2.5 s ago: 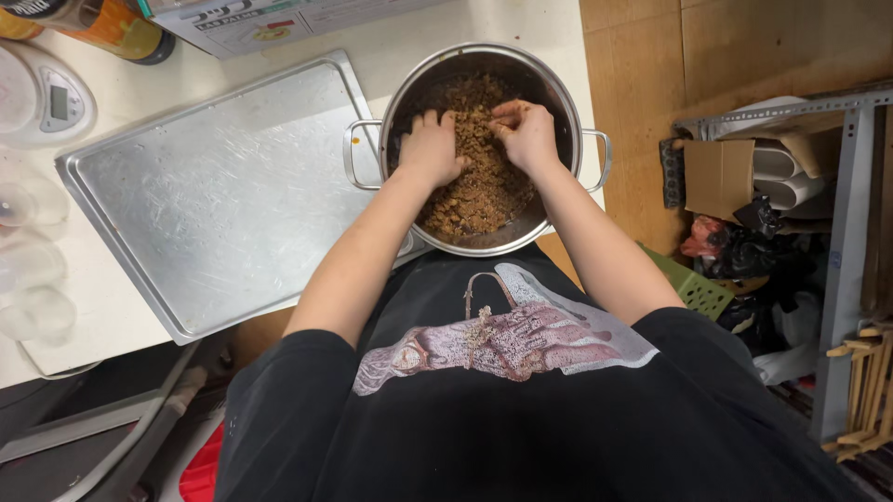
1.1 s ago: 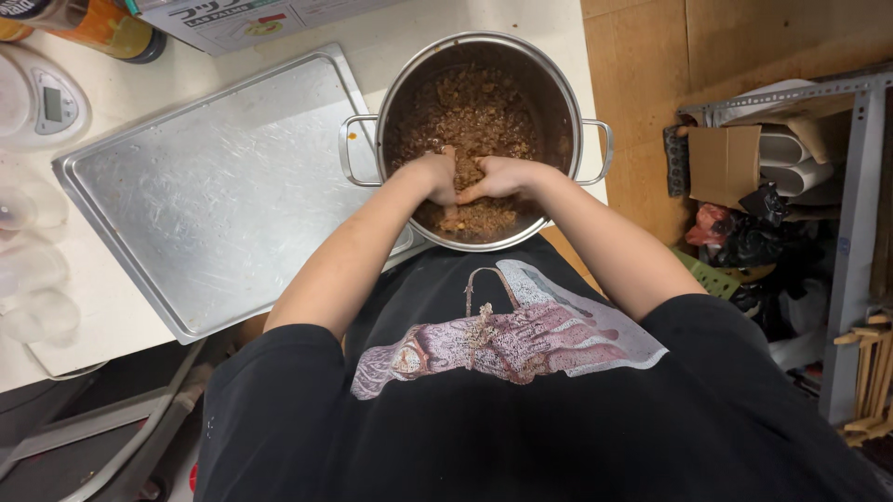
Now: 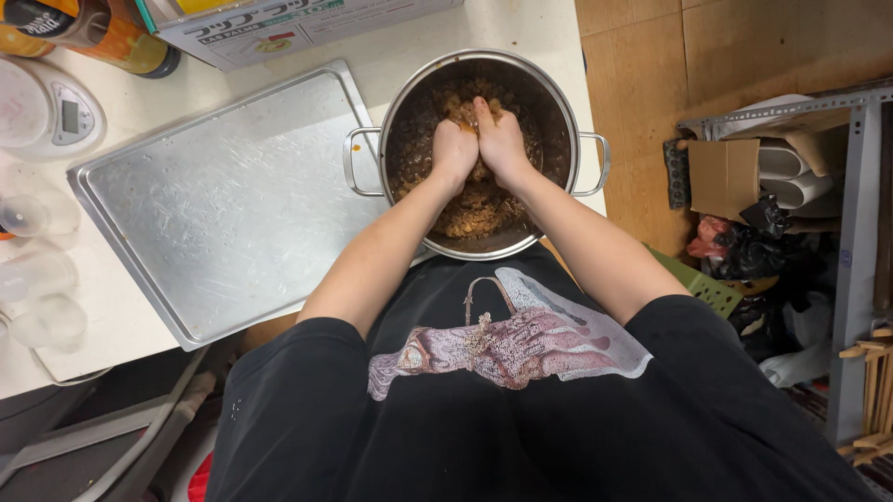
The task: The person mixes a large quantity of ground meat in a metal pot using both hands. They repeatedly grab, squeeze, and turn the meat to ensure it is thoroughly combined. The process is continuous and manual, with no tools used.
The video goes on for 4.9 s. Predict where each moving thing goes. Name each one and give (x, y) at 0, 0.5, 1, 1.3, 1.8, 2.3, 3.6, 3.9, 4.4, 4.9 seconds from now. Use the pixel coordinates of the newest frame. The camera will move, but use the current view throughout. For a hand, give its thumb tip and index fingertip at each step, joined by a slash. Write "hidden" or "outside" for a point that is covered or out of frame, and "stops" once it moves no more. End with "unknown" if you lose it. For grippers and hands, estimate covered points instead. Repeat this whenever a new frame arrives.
brown ground meat mixture: (474, 170) (472, 157) (471, 165) (468, 152) (473, 154) (469, 155) (477, 155) (479, 157) (475, 158) (472, 162)
left hand: (471, 122)/(476, 131) (453, 128)/(472, 134) (459, 156)/(443, 150) (461, 173)/(433, 166) (458, 128)/(449, 117) (472, 180)/(449, 183) (456, 109)/(474, 144) (465, 129)/(478, 143) (450, 107)/(481, 139) (462, 152)/(472, 131)
right hand: (479, 101)/(471, 122) (476, 125)/(485, 146) (479, 147)/(498, 122) (473, 166)/(475, 178) (492, 120)/(483, 125) (468, 166)/(473, 173) (501, 128)/(495, 120) (519, 120)/(502, 122) (514, 121)/(496, 125) (504, 132)/(479, 121)

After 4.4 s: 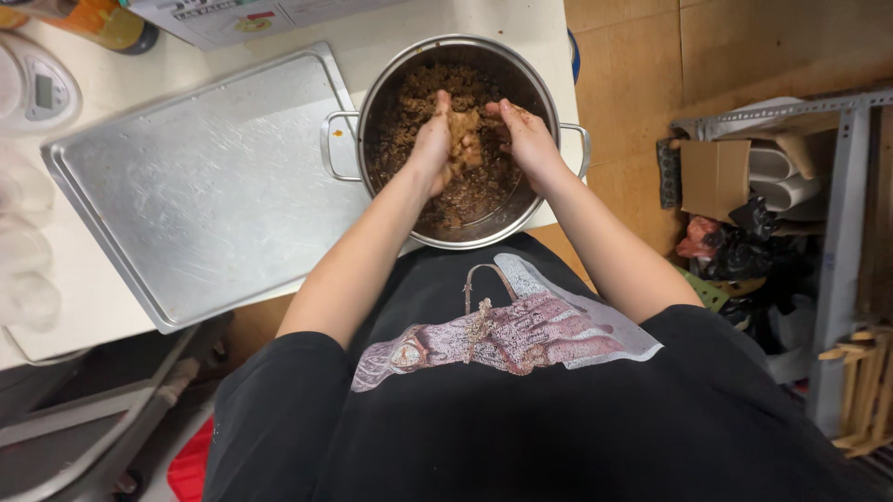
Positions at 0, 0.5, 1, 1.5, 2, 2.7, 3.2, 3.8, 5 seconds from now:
brown ground meat mixture: (466, 144) (464, 147) (481, 177) (474, 137) (444, 147) (397, 147) (398, 169) (441, 136) (461, 122)
left hand: (441, 91)/(472, 124) (453, 137)/(464, 116) (447, 135)/(417, 132) (438, 130)/(428, 126) (412, 119)/(407, 117) (372, 142)/(340, 121) (382, 133)/(389, 127) (419, 100)/(443, 104) (420, 75)/(443, 75)
right hand: (506, 106)/(487, 111) (496, 116)/(470, 105) (469, 159)/(454, 107) (474, 174)/(487, 167) (446, 137)/(451, 125) (383, 195)/(410, 160) (398, 155)/(388, 167) (440, 102)/(430, 113) (476, 153)/(454, 94)

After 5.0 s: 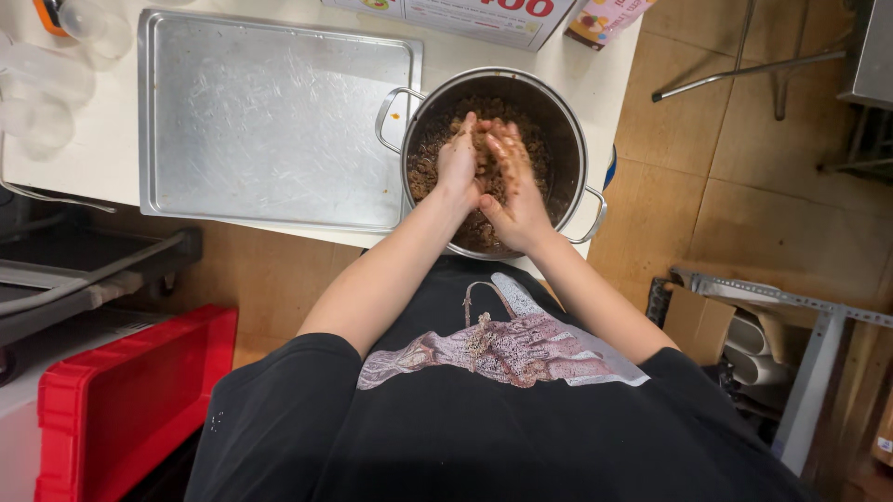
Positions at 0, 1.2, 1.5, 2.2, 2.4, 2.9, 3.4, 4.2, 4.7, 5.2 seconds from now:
brown ground meat mixture: (483, 167) (460, 150) (453, 151) (490, 174) (489, 173) (485, 174) (484, 171) (485, 174) (491, 174) (503, 176)
left hand: (469, 114)/(488, 124) (494, 136)/(513, 165) (490, 144)/(508, 144) (486, 135)/(502, 145) (487, 135)/(493, 132) (474, 124)/(513, 132) (491, 121)/(512, 127) (489, 117)/(495, 153) (502, 141)/(515, 149) (511, 146)/(529, 143)
right hand: (482, 196)/(489, 139) (514, 141)/(509, 125) (494, 150)/(488, 126) (517, 128)/(519, 167) (519, 127)/(520, 168) (506, 138)/(494, 155) (547, 162)/(543, 137) (530, 167)/(521, 154) (538, 164)/(531, 155) (549, 158)/(535, 132)

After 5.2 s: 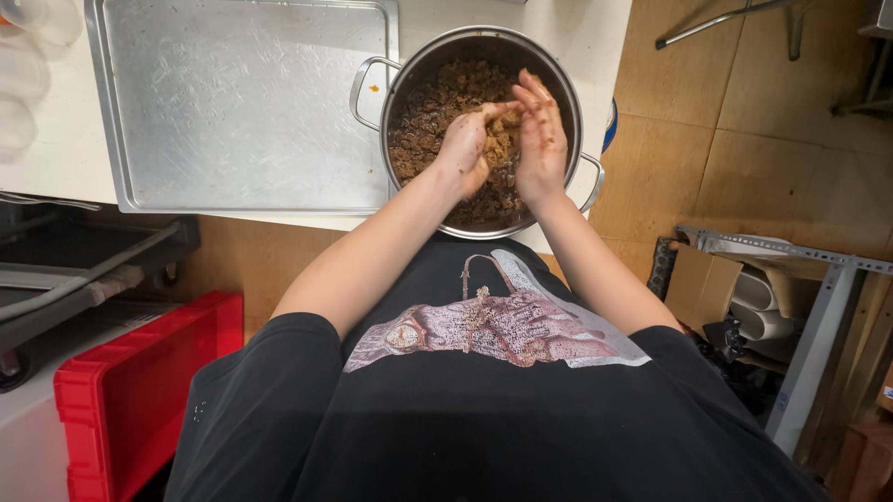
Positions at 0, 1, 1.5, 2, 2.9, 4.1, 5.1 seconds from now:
brown ground meat mixture: (486, 142) (479, 149) (468, 132) (437, 118) (435, 126) (428, 127) (476, 151)
left hand: (492, 109)/(512, 105) (469, 95)/(480, 93) (468, 100)/(488, 106) (459, 84)/(504, 87) (488, 68)/(536, 55) (465, 47)/(522, 45) (488, 97)/(471, 74)
right hand: (531, 117)/(514, 90) (510, 91)/(504, 141) (501, 89)/(505, 131) (530, 74)/(522, 120) (480, 121)/(474, 78) (475, 103)/(474, 90) (526, 88)/(503, 87)

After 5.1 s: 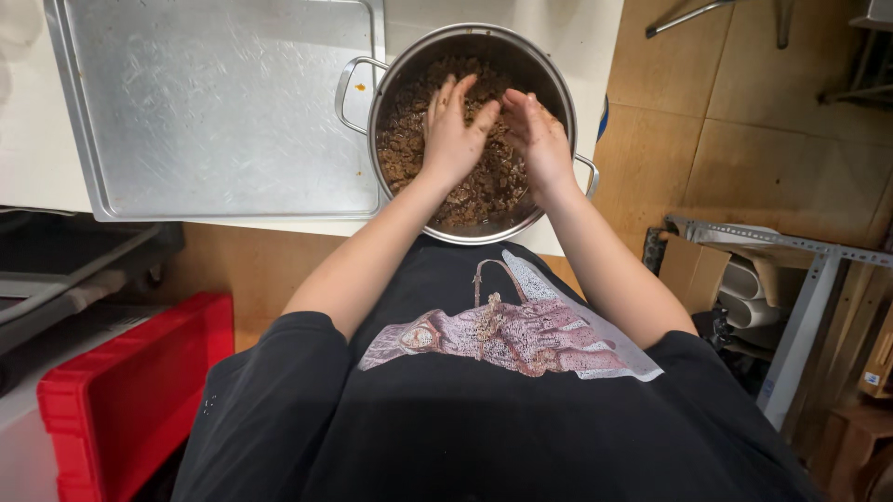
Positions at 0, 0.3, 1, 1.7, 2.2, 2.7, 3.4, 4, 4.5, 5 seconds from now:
brown ground meat mixture: (480, 156) (436, 131) (476, 121) (466, 149) (478, 141) (459, 156) (452, 124) (444, 123) (455, 129) (456, 126)
left hand: (493, 101)/(473, 76) (515, 128)/(525, 104) (452, 116)/(493, 120) (442, 76)/(428, 64) (444, 94)/(445, 82) (441, 102)/(439, 89) (432, 97)/(436, 81) (417, 77)/(433, 69) (446, 88)/(454, 85) (448, 88)/(456, 87)
right hand: (534, 94)/(507, 90) (542, 107)/(492, 102) (474, 157)/(450, 116) (474, 134)/(502, 88) (447, 191)/(448, 189) (454, 104)/(481, 81) (413, 148)/(436, 125) (449, 116)/(441, 117) (456, 114)/(459, 116) (476, 106)/(463, 125)

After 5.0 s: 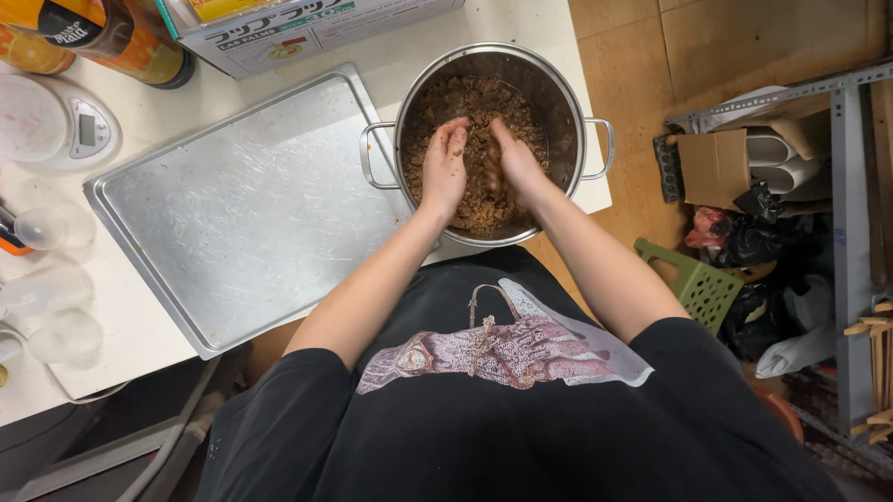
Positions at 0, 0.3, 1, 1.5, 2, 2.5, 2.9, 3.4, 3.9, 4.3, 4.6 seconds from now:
brown ground meat mixture: (480, 153) (481, 154) (477, 162) (477, 161) (450, 145) (451, 139) (449, 140) (472, 140) (486, 163) (485, 152) (482, 152)
left hand: (460, 130)/(466, 122) (454, 129)/(460, 121) (456, 129)/(461, 119) (448, 123)/(457, 116) (468, 122)/(483, 118) (477, 132)/(492, 134) (474, 131)/(494, 129) (438, 121)/(498, 133) (472, 118)/(475, 118) (470, 123)/(483, 126) (458, 113)/(481, 116)
right hand: (490, 128)/(486, 149) (489, 146)/(484, 150) (471, 159)/(482, 117) (484, 146)/(479, 149) (474, 172)/(479, 120) (467, 145)/(457, 124) (468, 152)/(458, 126) (473, 143)/(471, 151) (491, 111)/(504, 146) (503, 98)/(501, 125) (495, 100)/(487, 124)

